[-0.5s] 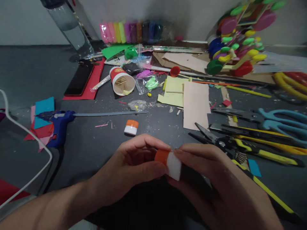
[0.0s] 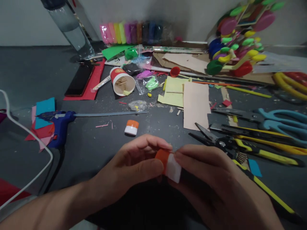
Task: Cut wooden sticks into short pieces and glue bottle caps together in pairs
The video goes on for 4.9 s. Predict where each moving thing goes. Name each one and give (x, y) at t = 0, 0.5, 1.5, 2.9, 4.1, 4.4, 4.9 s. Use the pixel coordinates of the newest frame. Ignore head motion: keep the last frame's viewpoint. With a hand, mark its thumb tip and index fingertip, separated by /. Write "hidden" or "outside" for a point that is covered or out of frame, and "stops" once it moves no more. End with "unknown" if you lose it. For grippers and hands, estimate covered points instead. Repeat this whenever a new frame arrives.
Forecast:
left hand: (166, 160)/(173, 150) (172, 161)/(173, 151) (168, 164)/(171, 156) (168, 156)/(169, 157) (162, 180)/(175, 162) (164, 183)/(175, 162) (167, 179)/(169, 155)
right hand: (177, 172)/(166, 159) (176, 170)/(167, 159) (178, 170)/(177, 156) (168, 168)/(172, 163) (166, 172)/(172, 159) (170, 169)/(172, 161) (166, 168)/(168, 159)

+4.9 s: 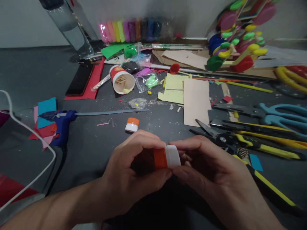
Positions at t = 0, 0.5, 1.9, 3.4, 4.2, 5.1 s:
orange and white bottle cap pair: (167, 157) (167, 157) (171, 159) (169, 159) (172, 162) (178, 156)
left hand: (167, 173)/(169, 150) (167, 173)/(168, 148) (170, 159)/(168, 151) (164, 151)/(167, 162) (165, 149)/(169, 166) (183, 165)/(172, 140)
right hand: (166, 162)/(168, 154) (167, 163)/(167, 154) (171, 166)/(172, 145) (167, 178)/(172, 142) (168, 170)/(168, 150) (175, 162)/(174, 144)

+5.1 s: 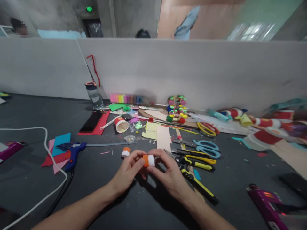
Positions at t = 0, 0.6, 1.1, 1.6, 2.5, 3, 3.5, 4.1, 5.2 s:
orange and white bottle cap pair: (149, 161) (154, 167) (153, 163) (154, 174) (152, 172) (153, 172) (154, 175) (155, 175) (154, 165)
left hand: (147, 158)/(147, 156) (157, 165)/(161, 164) unknown
right hand: (148, 165)/(148, 157) (150, 176)/(147, 157) (151, 171)/(147, 154) (148, 185)/(146, 164) (148, 179)/(147, 168) (148, 180)/(145, 166) (149, 183)/(147, 166) (149, 183)/(145, 168) (157, 169)/(154, 159)

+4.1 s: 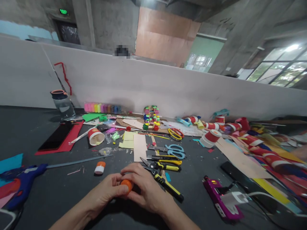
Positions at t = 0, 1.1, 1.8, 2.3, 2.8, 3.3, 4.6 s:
orange and white bottle cap pair: (127, 186) (127, 174) (128, 173) (126, 173) (128, 176) stops
orange and white bottle cap pair: (100, 168) (100, 168) (100, 168) (100, 167) (119, 178) stops
left hand: (133, 187)/(134, 186) (128, 183)/(125, 171) (127, 179)/(126, 172) (102, 169)/(105, 162) (119, 184)/(124, 170) (123, 182)/(125, 173) (121, 186)/(121, 172)
right hand: (121, 196)/(118, 180) (130, 178)/(128, 169) (129, 179)/(128, 170) (127, 178)/(127, 169) (127, 181)/(129, 172) (129, 181)/(129, 174) (128, 188)/(129, 169)

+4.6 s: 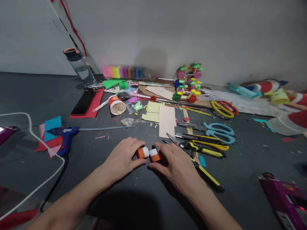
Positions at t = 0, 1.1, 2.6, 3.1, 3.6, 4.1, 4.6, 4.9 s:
orange and white bottle cap pair: (154, 155) (153, 155) (155, 151) (155, 151) (155, 151) (161, 155) (157, 156) (157, 154)
left hand: (145, 160)/(146, 147) (147, 159)/(146, 153) (137, 139)/(140, 142) (148, 160)/(151, 141) (147, 163)/(150, 141) (152, 165)/(146, 143) (147, 159)/(148, 150) (147, 158)/(148, 149)
right hand: (153, 162)/(154, 146) (153, 160)/(155, 156) (214, 160)/(206, 155) unknown

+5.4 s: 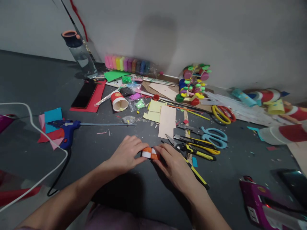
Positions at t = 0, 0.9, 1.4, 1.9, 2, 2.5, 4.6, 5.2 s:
left hand: (147, 158)/(148, 149) (147, 157)/(147, 150) (148, 154)/(147, 148) (146, 152)/(147, 145) (146, 150)/(147, 145) (142, 144)/(144, 145) unknown
right hand: (155, 156)/(153, 150) (155, 157)/(154, 152) (154, 156)/(153, 149) (155, 154)/(154, 147) (154, 152)/(153, 146) (172, 149)/(171, 151) unknown

